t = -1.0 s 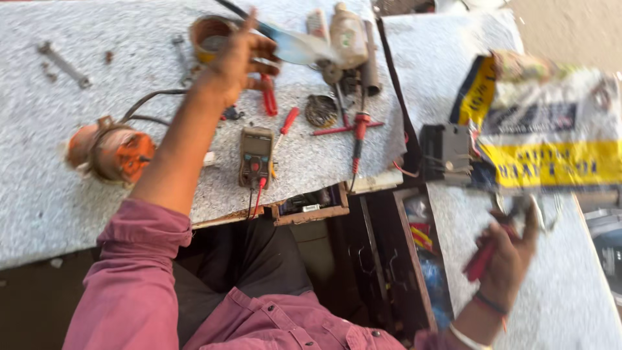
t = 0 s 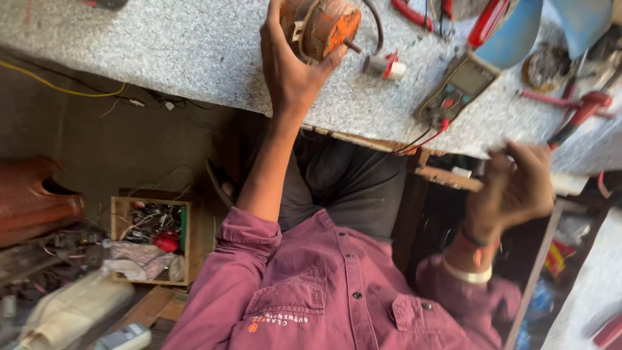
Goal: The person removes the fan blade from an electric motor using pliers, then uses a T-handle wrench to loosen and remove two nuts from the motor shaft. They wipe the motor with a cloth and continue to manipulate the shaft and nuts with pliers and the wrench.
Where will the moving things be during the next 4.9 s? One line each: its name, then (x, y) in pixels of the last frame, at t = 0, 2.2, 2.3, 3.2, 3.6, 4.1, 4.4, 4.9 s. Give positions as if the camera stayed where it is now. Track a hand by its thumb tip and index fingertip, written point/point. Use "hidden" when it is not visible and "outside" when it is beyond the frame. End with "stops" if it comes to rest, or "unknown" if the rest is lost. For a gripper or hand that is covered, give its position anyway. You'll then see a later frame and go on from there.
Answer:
orange electric motor: (321, 26) (294, 25) (297, 23) (296, 15) (290, 12) outside outside outside
red T-handle wrench: (569, 92) (569, 92) (569, 92) (569, 92) (537, 98) (610, 118) (615, 112) (484, 102)
left hand: (343, 51)/(274, 2) (273, 36)/(238, 3) (276, 38)/(245, 5) (285, 29)/outside (287, 25)/outside (290, 17)/outside (292, 16)/outside (283, 8)/outside

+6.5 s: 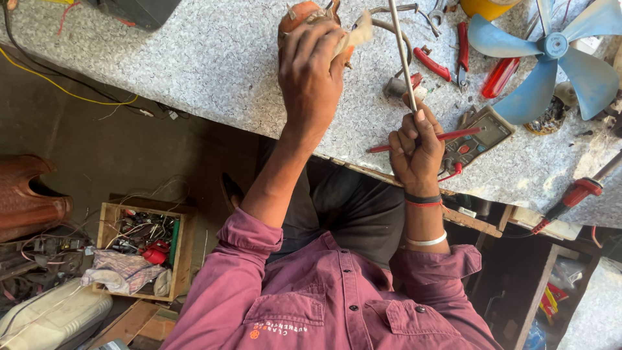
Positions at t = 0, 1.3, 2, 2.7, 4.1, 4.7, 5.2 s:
red T-handle wrench: (412, 102) (406, 95) (408, 94) (409, 98) (406, 89) (407, 88) (408, 104)
beige cloth scrap: (356, 35) (330, 75) (338, 89) (283, 81) (351, 93) (165, 119) hidden
left hand: (345, 50)/(339, 31) (327, 90)/(309, 91) (356, 107)/(347, 104) (273, 98)/(277, 97) (340, 88)/(344, 75) (158, 122)/(143, 115) (145, 107)/(126, 96)

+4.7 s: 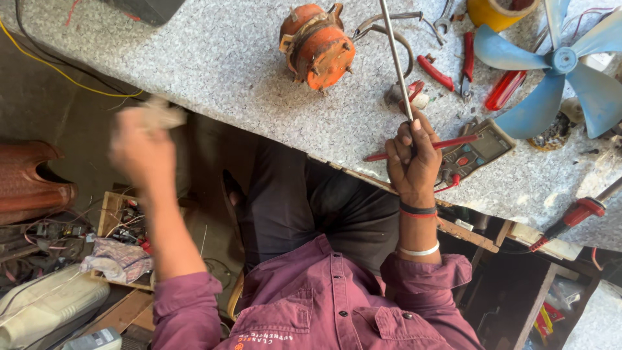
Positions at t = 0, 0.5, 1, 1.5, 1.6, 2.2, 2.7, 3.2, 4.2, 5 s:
orange electric motor: (317, 47) (317, 47) (316, 51) (308, 49) (309, 49) (305, 50) (306, 46) (306, 45) (302, 35) (302, 39)
red T-handle wrench: (405, 97) (407, 114) (430, 141) (408, 142) (407, 139) (403, 133) (394, 133) (398, 130) (412, 122) (391, 151)
left hand: (155, 118)/(140, 111) (142, 103)/(124, 91) (332, 69)/(282, 16) (325, 65)/(265, 17) (326, 63)/(266, 17) (324, 63)/(271, 21) (323, 59)/(261, 13) (324, 59)/(263, 16) (324, 54)/(274, 11) (322, 57)/(275, 14)
right hand: (418, 123)/(410, 107) (414, 131)/(402, 114) (450, 178)/(442, 164) (435, 173)/(425, 161) (435, 169)/(424, 157) (434, 153)/(414, 149) (417, 161)/(412, 145) (426, 157)/(417, 142) (455, 140)/(436, 134) (414, 197)/(407, 150)

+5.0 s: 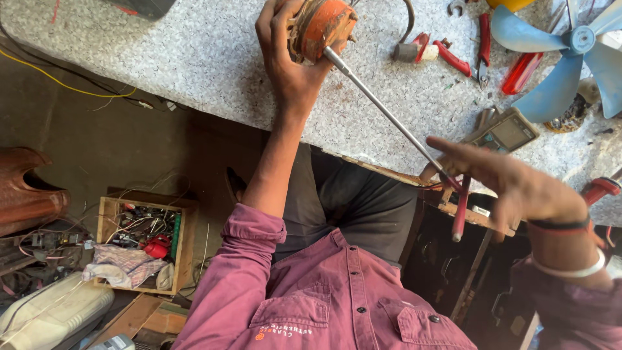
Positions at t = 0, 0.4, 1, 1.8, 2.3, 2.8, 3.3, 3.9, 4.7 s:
orange electric motor: (322, 29) (320, 28) (318, 26) (318, 23) (318, 22) (319, 26) (341, 42) (336, 43) (338, 49)
red T-handle wrench: (416, 143) (416, 142) (412, 139) (412, 133) (413, 134) (451, 135) (450, 105) (461, 89) (461, 89)
left hand: (348, 49)/(299, 4) (350, 52)/(303, 7) (348, 49)/(301, 5) (347, 48)/(300, 5) (348, 48)/(302, 5) (343, 49)/(296, 5) (369, 68)/(329, 16) (333, 61)/(304, 22) (348, 77)/(304, 49)
right hand: (450, 190)/(436, 141) (429, 166)/(422, 160) (423, 159)/(419, 155) (411, 147)/(416, 151) (405, 153)/(414, 149) (446, 119)/(432, 113) (438, 39)/(443, 31) (365, 61)/(357, 78) (374, 72)/(373, 68)

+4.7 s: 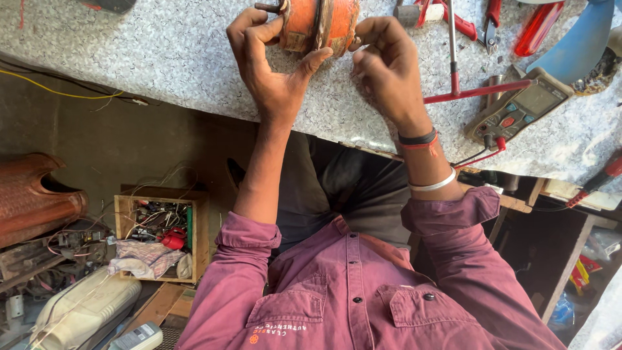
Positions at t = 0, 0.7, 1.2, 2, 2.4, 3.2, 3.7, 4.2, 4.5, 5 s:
orange electric motor: (319, 24) (319, 25) (319, 22) (319, 18) (318, 19) (319, 8) (319, 8) (319, 11) (317, 14) (313, 15)
left hand: (333, 55)/(282, 27) (334, 56)/(283, 27) (333, 56)/(284, 26) (333, 56)/(282, 26) (332, 55)/(281, 25) (334, 49)/(282, 23) (333, 50)/(281, 24) (333, 52)/(281, 27) (328, 54)/(278, 29) (323, 55)/(273, 11)
right hand: (363, 46)/(362, 41) (362, 43)/(365, 42) (362, 30)/(360, 41) (372, 33)/(363, 36) (364, 41)/(362, 33) (365, 33)/(355, 39) (358, 29)/(353, 35) (356, 40)/(355, 38) (360, 44)/(358, 37) (353, 59)/(349, 45)

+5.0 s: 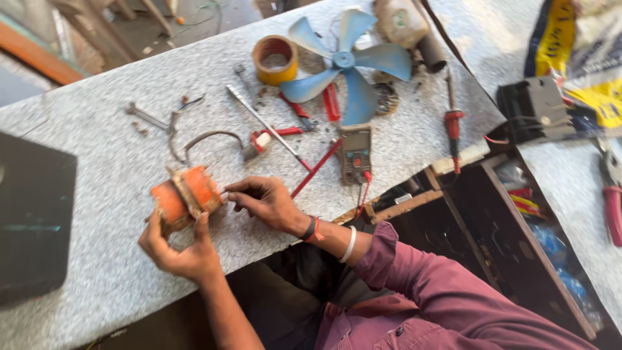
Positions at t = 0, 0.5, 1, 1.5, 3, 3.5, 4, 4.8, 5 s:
large red-handled pliers: (612, 194) (612, 194) hidden hidden (310, 257) (238, 244) (248, 235) (248, 236) (255, 225)
left hand: (208, 212)/(159, 212) (207, 212)/(159, 209) (212, 212)/(142, 215) (213, 213)/(144, 215) (213, 211)/(161, 211) stops
right hand: (234, 197)/(227, 190) (231, 200)/(225, 192) (237, 175)/(234, 171) (303, 137)/(299, 122) (311, 259)/(298, 204) (245, 244)/(250, 192) (249, 236)/(256, 187) (255, 234)/(258, 188) (256, 226)/(262, 183)

